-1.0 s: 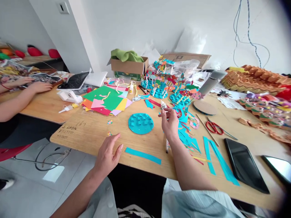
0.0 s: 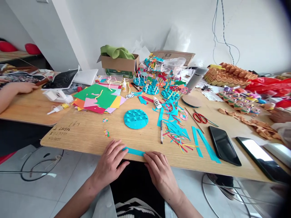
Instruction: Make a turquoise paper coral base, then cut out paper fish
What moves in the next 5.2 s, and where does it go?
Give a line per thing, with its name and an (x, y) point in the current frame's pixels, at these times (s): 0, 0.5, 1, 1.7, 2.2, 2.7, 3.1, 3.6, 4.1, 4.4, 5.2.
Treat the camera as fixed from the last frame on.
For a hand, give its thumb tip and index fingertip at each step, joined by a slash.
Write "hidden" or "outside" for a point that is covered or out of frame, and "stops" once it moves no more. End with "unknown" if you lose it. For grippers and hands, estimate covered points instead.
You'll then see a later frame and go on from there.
turquoise paper strip: (135, 152) (143, 145) (147, 101) (146, 110) (135, 107) (136, 109) (138, 109) (140, 107) (154, 120) (148, 125) (134, 124)
left hand: (126, 160)/(130, 151) (116, 135)/(117, 126) (116, 112)/(117, 110) (117, 107)/(119, 106) (133, 104)/(132, 109) (129, 106)/(127, 110) (131, 108)/(130, 111) (133, 109)/(131, 110) (134, 110)/(138, 114) (140, 116)/(136, 120) (127, 122)/(126, 127)
right hand: (149, 164)/(142, 156) (157, 143)/(155, 146) (154, 106)/(155, 103) (152, 110)/(152, 107) (145, 107)/(145, 103) (148, 106)/(148, 105) (152, 105)/(153, 103) (149, 107)/(147, 106) (148, 117)/(150, 122) (141, 122)/(145, 126) (136, 123)/(141, 128)

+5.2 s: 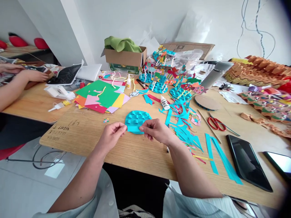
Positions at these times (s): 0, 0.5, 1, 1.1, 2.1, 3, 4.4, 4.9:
left hand: (128, 127)/(126, 132) (127, 131)/(132, 127) (124, 126)/(126, 128) (123, 126)/(124, 127) (130, 125)/(131, 121) (116, 130)/(125, 128) (118, 133)/(127, 128) (119, 134)/(129, 129)
right hand: (138, 129)/(144, 134) (136, 128)/(144, 134) (136, 136)/(135, 123) (138, 132)/(137, 129) (142, 129)/(141, 129) (135, 121)/(137, 126) (135, 124)/(137, 129) (135, 123)/(137, 129)

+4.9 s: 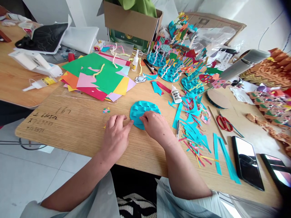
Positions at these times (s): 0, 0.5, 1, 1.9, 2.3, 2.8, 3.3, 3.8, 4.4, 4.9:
turquoise paper strip: (138, 122) (138, 123) (138, 122) (143, 122) (143, 121) (144, 121) (145, 120) (144, 121) stops
left hand: (123, 128)/(134, 123) (125, 128)/(134, 123) (128, 128)/(133, 123) (126, 127)/(134, 125) (125, 127)/(136, 122) (126, 127)/(136, 125) (143, 124)/(144, 111) (142, 121)/(146, 111) (136, 125)/(137, 123) (138, 125)/(136, 124)
right hand: (142, 117)/(143, 123) (141, 117)/(142, 123) (141, 116)/(141, 119) (144, 116)/(146, 119) (145, 116)/(145, 117) (145, 116)/(145, 117) (144, 115)/(145, 116) (145, 117)/(148, 117) (144, 121)/(144, 118) (143, 123)/(144, 119)

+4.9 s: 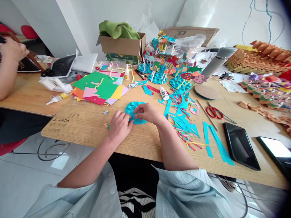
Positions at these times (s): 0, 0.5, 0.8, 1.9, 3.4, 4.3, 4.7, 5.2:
right hand: (135, 118)/(135, 114) (135, 117)/(136, 116) (136, 117)/(136, 117) (137, 118)/(137, 117) (136, 118)/(138, 112) (137, 117)/(138, 111) (139, 115)/(138, 114) (138, 116)/(139, 110)

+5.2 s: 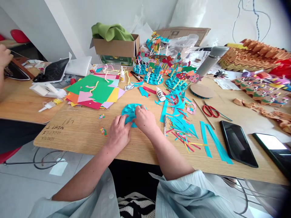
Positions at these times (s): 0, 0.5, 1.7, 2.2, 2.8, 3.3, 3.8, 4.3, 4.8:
left hand: (126, 128)/(132, 123) (129, 126)/(132, 123) (130, 127)/(131, 124) (135, 123)/(131, 125) (133, 122)/(131, 125) (133, 123)/(132, 126) (130, 125)/(132, 124) stops
right hand: (135, 119)/(136, 113) (136, 118)/(137, 112) (139, 120)/(137, 117) (137, 119)/(134, 116) (140, 120)/(141, 119) (141, 119)/(140, 119) stops

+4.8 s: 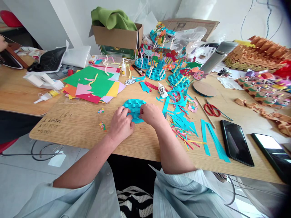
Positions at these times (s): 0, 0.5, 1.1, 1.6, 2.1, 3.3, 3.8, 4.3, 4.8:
left hand: (130, 120)/(132, 120) (130, 120)/(132, 120) (130, 120)/(132, 120) (130, 122)/(132, 120) (127, 124)/(134, 114) (132, 126)/(138, 119) (132, 126)/(138, 120) (132, 125)/(139, 117) (133, 125)/(138, 117)
right hand: (143, 114)/(141, 113) (142, 114)/(141, 113) (142, 113)/(141, 113) (141, 114)/(143, 113) (141, 114)/(143, 112) (142, 115)/(143, 112) (143, 114)/(144, 111) (143, 114)/(144, 110) (148, 107)/(150, 110)

